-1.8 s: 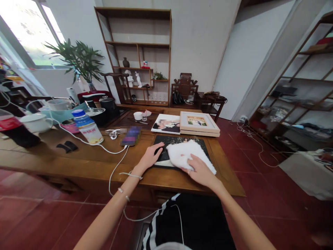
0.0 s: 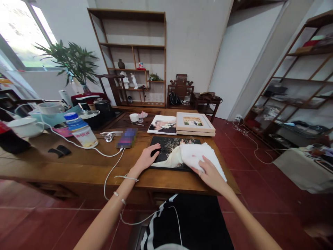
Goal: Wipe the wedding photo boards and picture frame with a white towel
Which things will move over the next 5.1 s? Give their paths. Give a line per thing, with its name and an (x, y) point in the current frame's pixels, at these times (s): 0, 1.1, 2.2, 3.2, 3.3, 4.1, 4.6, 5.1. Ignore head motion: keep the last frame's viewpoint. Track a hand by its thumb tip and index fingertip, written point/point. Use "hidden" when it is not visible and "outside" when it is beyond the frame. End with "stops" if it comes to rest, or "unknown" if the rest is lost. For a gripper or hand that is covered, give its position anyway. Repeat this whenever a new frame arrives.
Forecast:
white towel: (201, 158) (201, 158) (187, 142) (180, 138) (181, 142) (182, 143) (184, 154) (170, 141)
left hand: (159, 152)/(162, 148) (159, 152)/(163, 148) (160, 152)/(162, 148) (159, 152)/(163, 148) (159, 152)/(163, 148) (156, 148)/(159, 140) (158, 149)/(162, 148) (159, 152)/(162, 148)
right hand: (194, 168)/(196, 171) (194, 167)/(200, 173) (177, 145)/(180, 148) (170, 143)/(173, 145) (170, 149)/(171, 150) (170, 152)/(171, 151) (181, 165)/(183, 168) (159, 142)/(161, 144)

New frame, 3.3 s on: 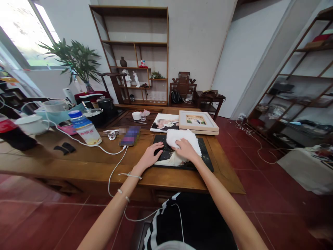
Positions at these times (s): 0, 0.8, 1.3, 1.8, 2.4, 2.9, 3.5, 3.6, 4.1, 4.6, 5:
white towel: (184, 140) (185, 142) (187, 153) (173, 139) (200, 142) (196, 155) (199, 149) (199, 158) (198, 141) (188, 161) (191, 139)
left hand: (162, 150)/(166, 147) (159, 146)/(162, 139) (161, 147)/(165, 146) stops
right hand: (173, 148)/(174, 149) (173, 150)/(174, 150) (184, 164)/(186, 167) (162, 140)/(164, 143) (194, 146)/(197, 151) (191, 166)/(196, 171) (190, 156)/(194, 160) (190, 167)/(193, 170) (191, 144)/(195, 149) (179, 173)/(179, 173) (181, 142)/(184, 145)

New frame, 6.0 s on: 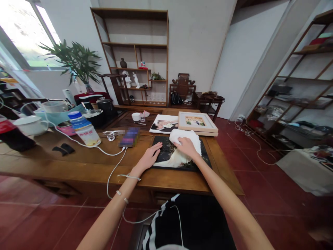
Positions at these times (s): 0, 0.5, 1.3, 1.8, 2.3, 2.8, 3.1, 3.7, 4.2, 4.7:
white towel: (186, 140) (192, 159) (182, 162) (181, 141) (189, 141) (203, 161) (199, 154) (175, 156) (181, 148) (231, 153)
dark wedding photo board with white back: (180, 153) (180, 153) (180, 153) (180, 153) (180, 153) (180, 153) (180, 153) (180, 153) (176, 149) (204, 135)
left hand: (161, 150)/(165, 146) (161, 150)/(165, 146) (160, 148)/(164, 143) (162, 152)/(165, 147) (162, 152)/(165, 147) (162, 151)/(165, 147) (162, 151)/(164, 144) (148, 138)/(151, 132) (125, 131)/(138, 121) (170, 154)/(168, 150)
right hand: (175, 144)/(177, 145) (186, 170)/(187, 172) (177, 175)/(179, 177) (169, 142)/(172, 146) (182, 142)/(185, 146) (194, 171)/(198, 176) (191, 161)/(195, 166) (164, 175)/(166, 171) (177, 167)/(174, 165) (227, 135)/(236, 133)

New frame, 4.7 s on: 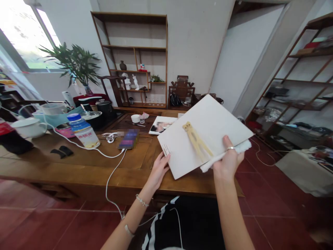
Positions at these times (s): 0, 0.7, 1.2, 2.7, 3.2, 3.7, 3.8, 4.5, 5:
white towel: (229, 154) (218, 144) (202, 152) (198, 150) (203, 166) (197, 145) (196, 148) (191, 143) (182, 163)
dark wedding photo board with white back: (202, 136) (177, 156) stops
left hand: (169, 156)/(167, 151) (155, 150)/(156, 150) (162, 153)/(156, 151) (161, 154)/(162, 147) (161, 154)/(161, 147) (160, 154)/(161, 147) stops
right hand: (224, 136)/(233, 134) (223, 159)/(215, 152) (205, 166)/(193, 160) (197, 161)/(192, 159) (203, 181)/(195, 180) (186, 149)/(186, 151) (185, 155)/(183, 154) (181, 150)/(179, 150) (177, 177)/(171, 174)

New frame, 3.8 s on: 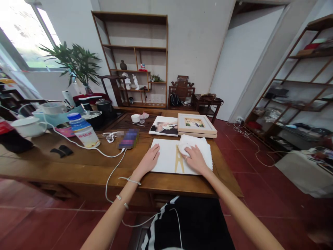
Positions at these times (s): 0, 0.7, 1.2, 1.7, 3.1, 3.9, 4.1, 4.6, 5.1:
white towel: (196, 149) (191, 144) (183, 163) (180, 154) (178, 144) (194, 143) (202, 148) (201, 157) (200, 148)
right hand: (185, 155)/(184, 155) (182, 150)/(180, 150) (177, 177)/(171, 174) (174, 168)/(167, 164) (171, 151)/(171, 153) (188, 145)/(189, 149) (196, 154)/(195, 157) (197, 166)/(195, 168) (195, 155)/(195, 158)

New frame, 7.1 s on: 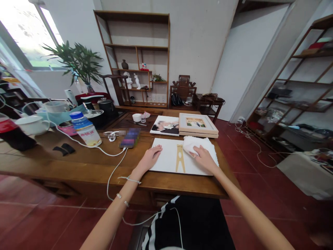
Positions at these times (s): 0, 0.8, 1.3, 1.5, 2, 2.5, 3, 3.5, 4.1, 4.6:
white towel: (200, 148) (197, 144) (200, 162) (204, 155) (196, 152) (196, 159) (195, 154) (191, 150) (184, 165) (185, 146)
right hand: (192, 153)/(193, 157) (188, 146)/(188, 149) (193, 175)/(186, 169) (212, 166)/(197, 157) (197, 166)/(183, 159) (197, 175)/(182, 166) (194, 167)/(181, 159) (188, 163)/(177, 154) (183, 183)/(171, 178) (182, 157)/(172, 150)

